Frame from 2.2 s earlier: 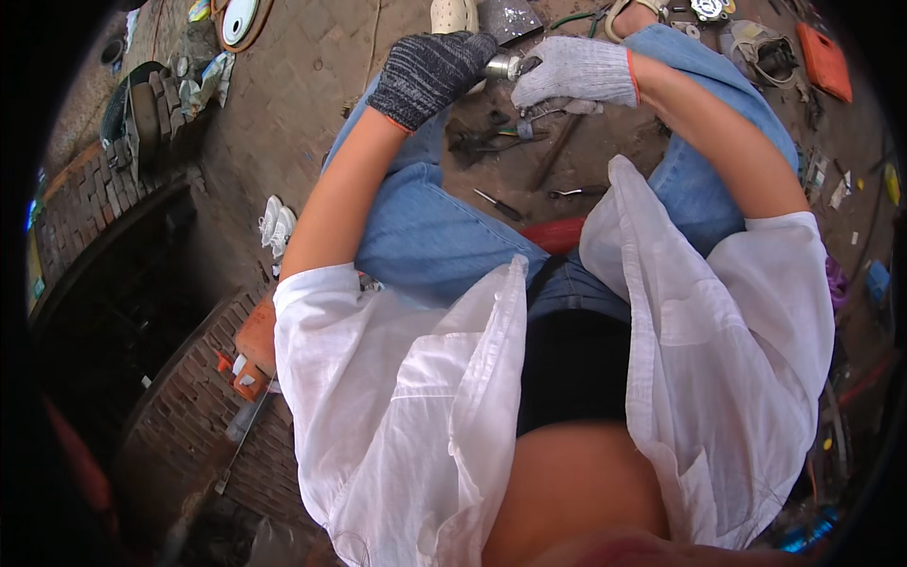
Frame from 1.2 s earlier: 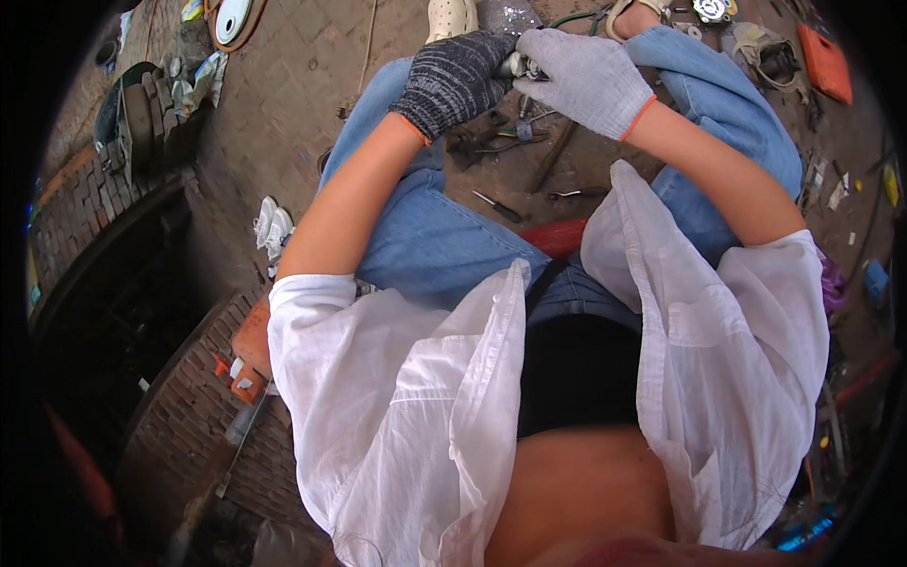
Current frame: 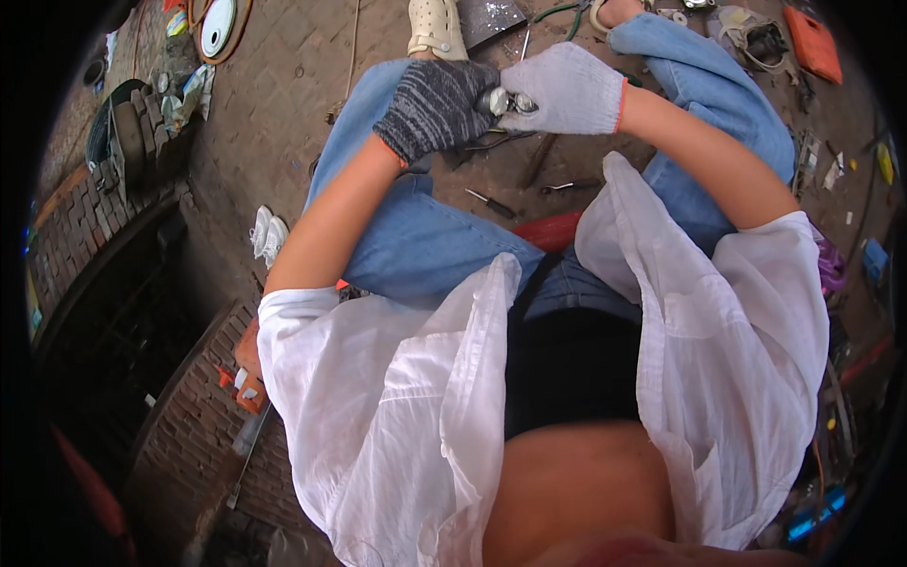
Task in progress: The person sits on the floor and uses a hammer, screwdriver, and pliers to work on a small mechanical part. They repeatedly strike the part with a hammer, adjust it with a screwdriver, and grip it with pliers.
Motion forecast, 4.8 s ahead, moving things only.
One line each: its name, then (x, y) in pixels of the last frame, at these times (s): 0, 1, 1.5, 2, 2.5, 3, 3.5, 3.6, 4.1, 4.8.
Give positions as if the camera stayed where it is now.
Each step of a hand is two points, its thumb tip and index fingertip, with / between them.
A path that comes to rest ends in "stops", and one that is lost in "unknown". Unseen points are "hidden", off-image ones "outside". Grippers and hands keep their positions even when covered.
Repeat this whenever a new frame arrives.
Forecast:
metal cylinder part with black sleeve: (495, 101) (464, 99) (448, 55) (461, 44) (470, 39) (484, 40) (482, 31) (476, 28) (493, 10) (460, 29)
small black ring housing with metal core: (523, 103) (541, 125) (526, 77) (537, 56) (530, 55) (558, 46) (550, 45) (552, 40) (554, 36) outside
left hand: (492, 111)/(487, 89) (474, 117)/(476, 92) (472, 78)/(460, 62) (487, 73)/(480, 53) (509, 70)/(507, 49) (521, 74)/(514, 41) (517, 57)/(519, 43) (502, 48)/(516, 34) (535, 31)/(515, 11) outside
right hand: (505, 120)/(520, 92) (527, 157)/(535, 126) (505, 85)/(491, 85) (533, 10)/(495, 49) (534, 56)/(492, 13) outside/(528, 20) outside/(504, 37) outside/(514, 38) outside/(573, 53) outside

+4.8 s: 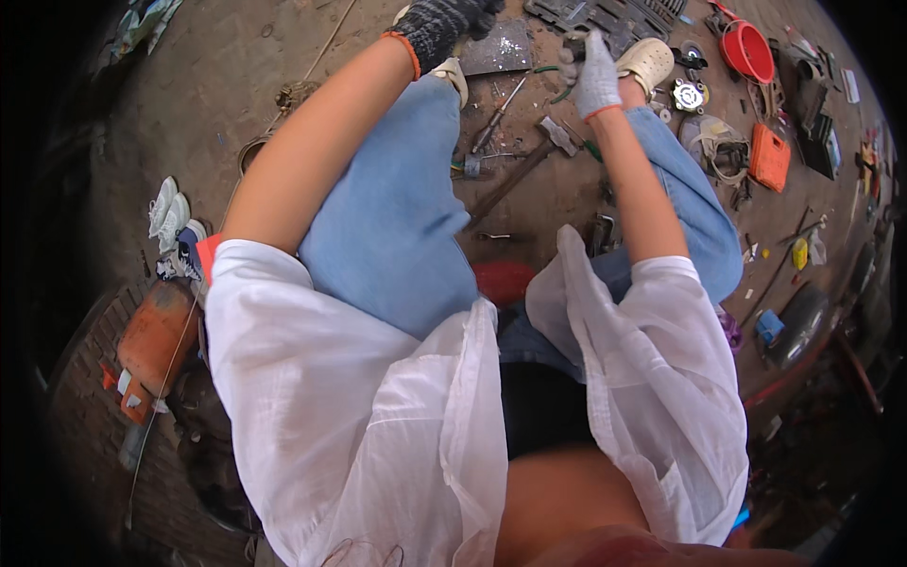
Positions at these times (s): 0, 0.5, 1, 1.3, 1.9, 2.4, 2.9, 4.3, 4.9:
metal cylinder part with black sleeve: (473, 58) (443, 56) (443, 57) (438, 58) (442, 57) (442, 56) (442, 57) (444, 61) (471, 33)
small black ring housing with metal core: (575, 47) (502, 70) (563, 46) (508, 61) (500, 32) (540, 50) hidden (585, 37) (528, 57)
left hand: outside (454, 35)/(461, 39) (462, 38)/(464, 47) (461, 39)/(459, 49) (459, 41)/(461, 50) (460, 35)/(458, 50) (461, 37)/(461, 49) (462, 49)/(461, 55) (498, 34)/(492, 33)
right hand: (590, 31)/(563, 38) (517, 53)/(494, 59) (581, 38)/(555, 34) (537, 50)/(513, 50) (524, 23)/(507, 25) (524, 49)/(544, 52) (510, 50)/(536, 54) (607, 35)/(584, 30) (532, 37)/(498, 30)

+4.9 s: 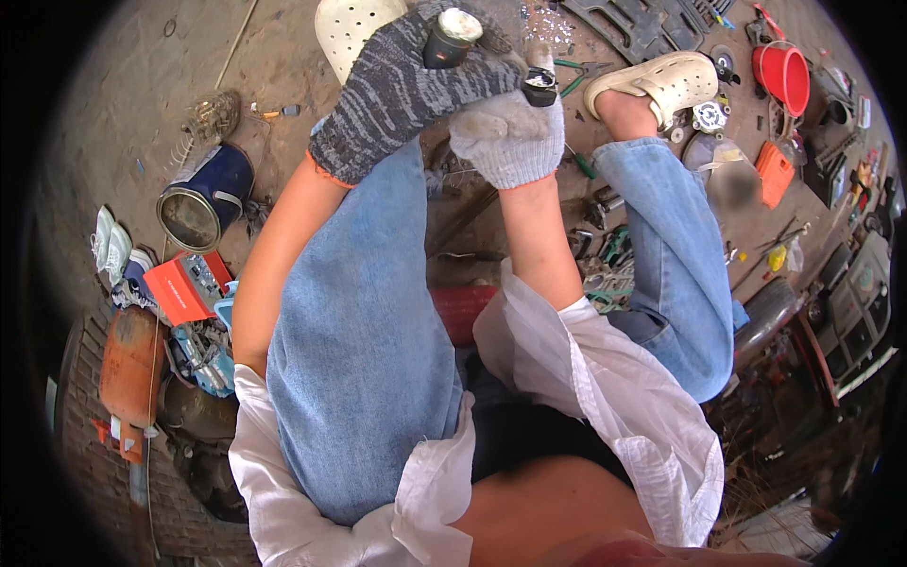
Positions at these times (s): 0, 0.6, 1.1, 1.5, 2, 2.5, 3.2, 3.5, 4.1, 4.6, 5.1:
metal cylinder part with black sleeve: (449, 41) (461, 51) (451, 56) (433, 35) (450, 48) (438, 72) (410, 58) (407, 58) (406, 61) (408, 59) (415, 58)
small black ring housing with metal core: (539, 88) (541, 97) (539, 104) (524, 86) (519, 97) (517, 91) (521, 58) (509, 60) (504, 71) (535, 63) (531, 62)
left hand: (496, 50)/(484, 41) (511, 67)/(500, 47) (505, 79)/(494, 56) (499, 76)/(492, 51) (493, 73)/(489, 50) (436, 28)/(466, 33) (403, 18)/(430, 24) (401, 20)/(428, 26) (403, 18)/(429, 23) (405, 19)/(431, 24) (416, 12)/(442, 20)
right hand: (548, 47)/(498, 42) (543, 56)/(483, 39) (545, 59)/(473, 43) (586, 65)/(509, 52) (569, 68)/(509, 70) (575, 70)/(503, 66) (499, 58)/(520, 44) (498, 54)/(512, 47) (490, 70)/(506, 64) (519, 62)/(540, 58) (514, 53)/(541, 53)

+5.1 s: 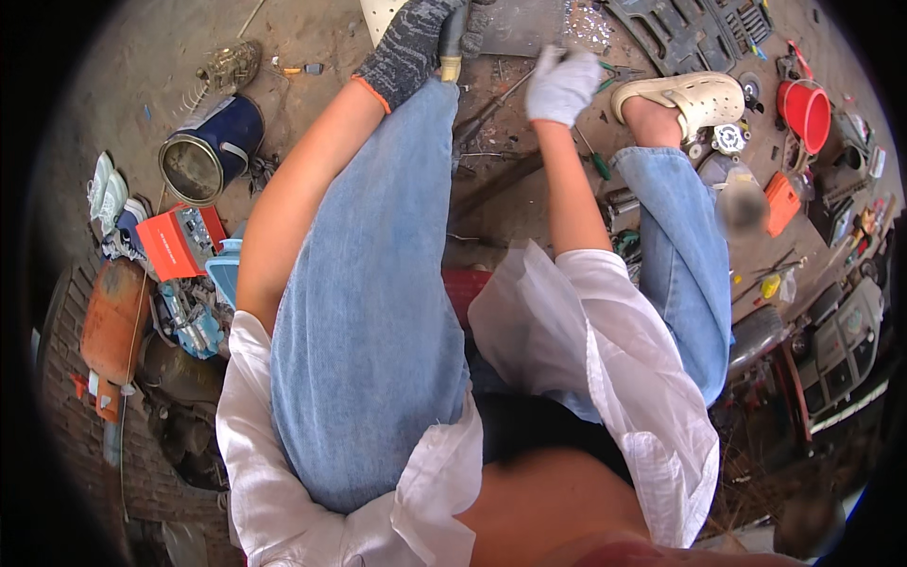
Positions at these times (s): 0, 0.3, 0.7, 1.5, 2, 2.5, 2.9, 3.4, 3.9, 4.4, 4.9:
metal cylinder part with black sleeve: (452, 34) (462, 19) (519, 37) (531, 50) (533, 52) (447, 27) (451, 27) (449, 29) (447, 29) (437, 65) (444, 50)
small black ring housing with metal core: (563, 57) (578, 67) (599, 95) (586, 100) (587, 102) (576, 67) (577, 67) (576, 63) (576, 54) (581, 44) (575, 62)
left hand: outside/(486, 1) (498, 32)/(481, 25) (568, 70)/(545, 43) (577, 110)/(554, 65) (579, 115)/(571, 74) (477, 34)/(453, 33) (481, 29)/(464, 38) (478, 27)/(469, 34) (479, 29)/(468, 39) (485, 18)/(472, 30) (484, 16)/(470, 32)
right hand: (548, 45)/(574, 49) (612, 69)/(571, 69) (628, 93)/(584, 82) (618, 105)/(585, 81) (599, 95)/(598, 73) (558, 58)/(571, 58) (558, 57)/(571, 55) (556, 45)/(574, 45) (557, 48)/(576, 45) (561, 33)/(583, 34) (556, 50)/(573, 51)

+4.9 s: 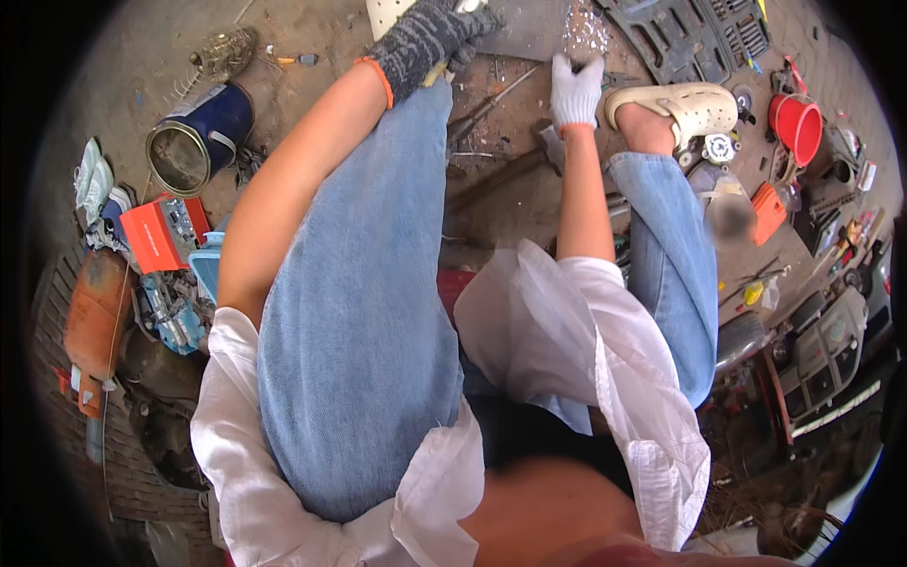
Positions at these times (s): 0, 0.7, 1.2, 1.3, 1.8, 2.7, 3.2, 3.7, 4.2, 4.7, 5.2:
metal cylinder part with black sleeve: (448, 43) (442, 62) (441, 64) (440, 66) (486, 15) hidden hidden hidden hidden hidden hidden
small black ring housing with metal core: (577, 65) (588, 49) (603, 62) (592, 67) (590, 99) (599, 99) (613, 94) (602, 92) (575, 53) (545, 37) (538, 27)
left hand: (492, 12)/(476, 27) (501, 15)/(484, 26) (490, 16)/(476, 22) (488, 16)/(474, 22) (536, 33)/(527, 28) outside outside outside (521, 8)/outside outside (526, 25)/(534, 18)
right hand: (559, 52)/(576, 54) (570, 37)/(592, 42) (614, 47)/(603, 51) (607, 52)/(585, 53) (600, 58)/(553, 89) (655, 112)/(595, 76) (626, 98)/(599, 62) (618, 96)/(585, 56) (580, 66)/(576, 42) (527, 39)/(547, 26) (552, 128)/(563, 139)

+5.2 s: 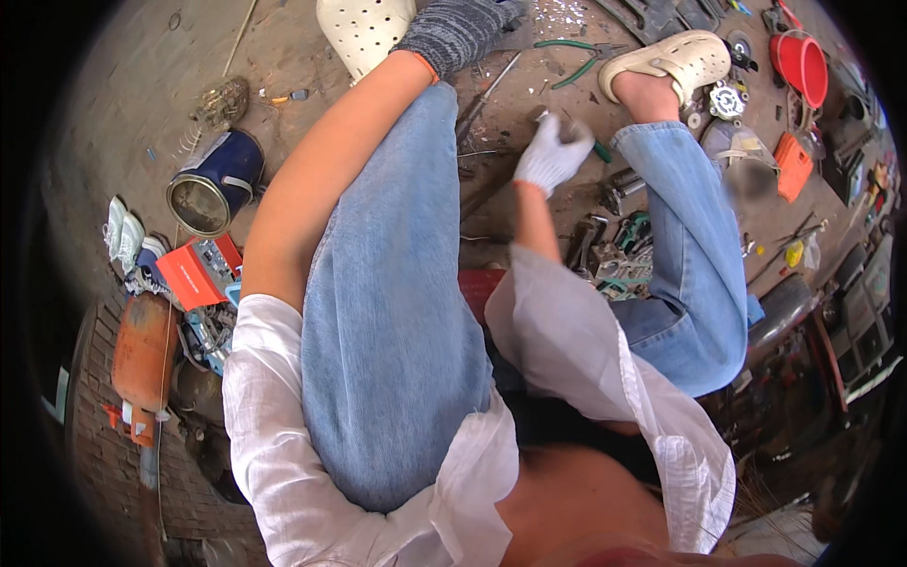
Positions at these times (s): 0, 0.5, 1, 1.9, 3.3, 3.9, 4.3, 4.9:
hammer with dark wooden handle: (509, 173) (520, 166) (496, 124) (465, 79) (388, 88) (291, 109) (415, 77) (455, 100)
left hand: (499, 17)/(507, 9) (496, 6)/outside outside outside outside outside outside outside
right hand: (554, 115)/(568, 124) (544, 143)/(522, 155) (552, 108)/(542, 119) (519, 66)/(521, 80) (582, 47)/(548, 71) (648, 35)/(578, 62) (471, 39)/(482, 67) (589, 72)/(545, 106)

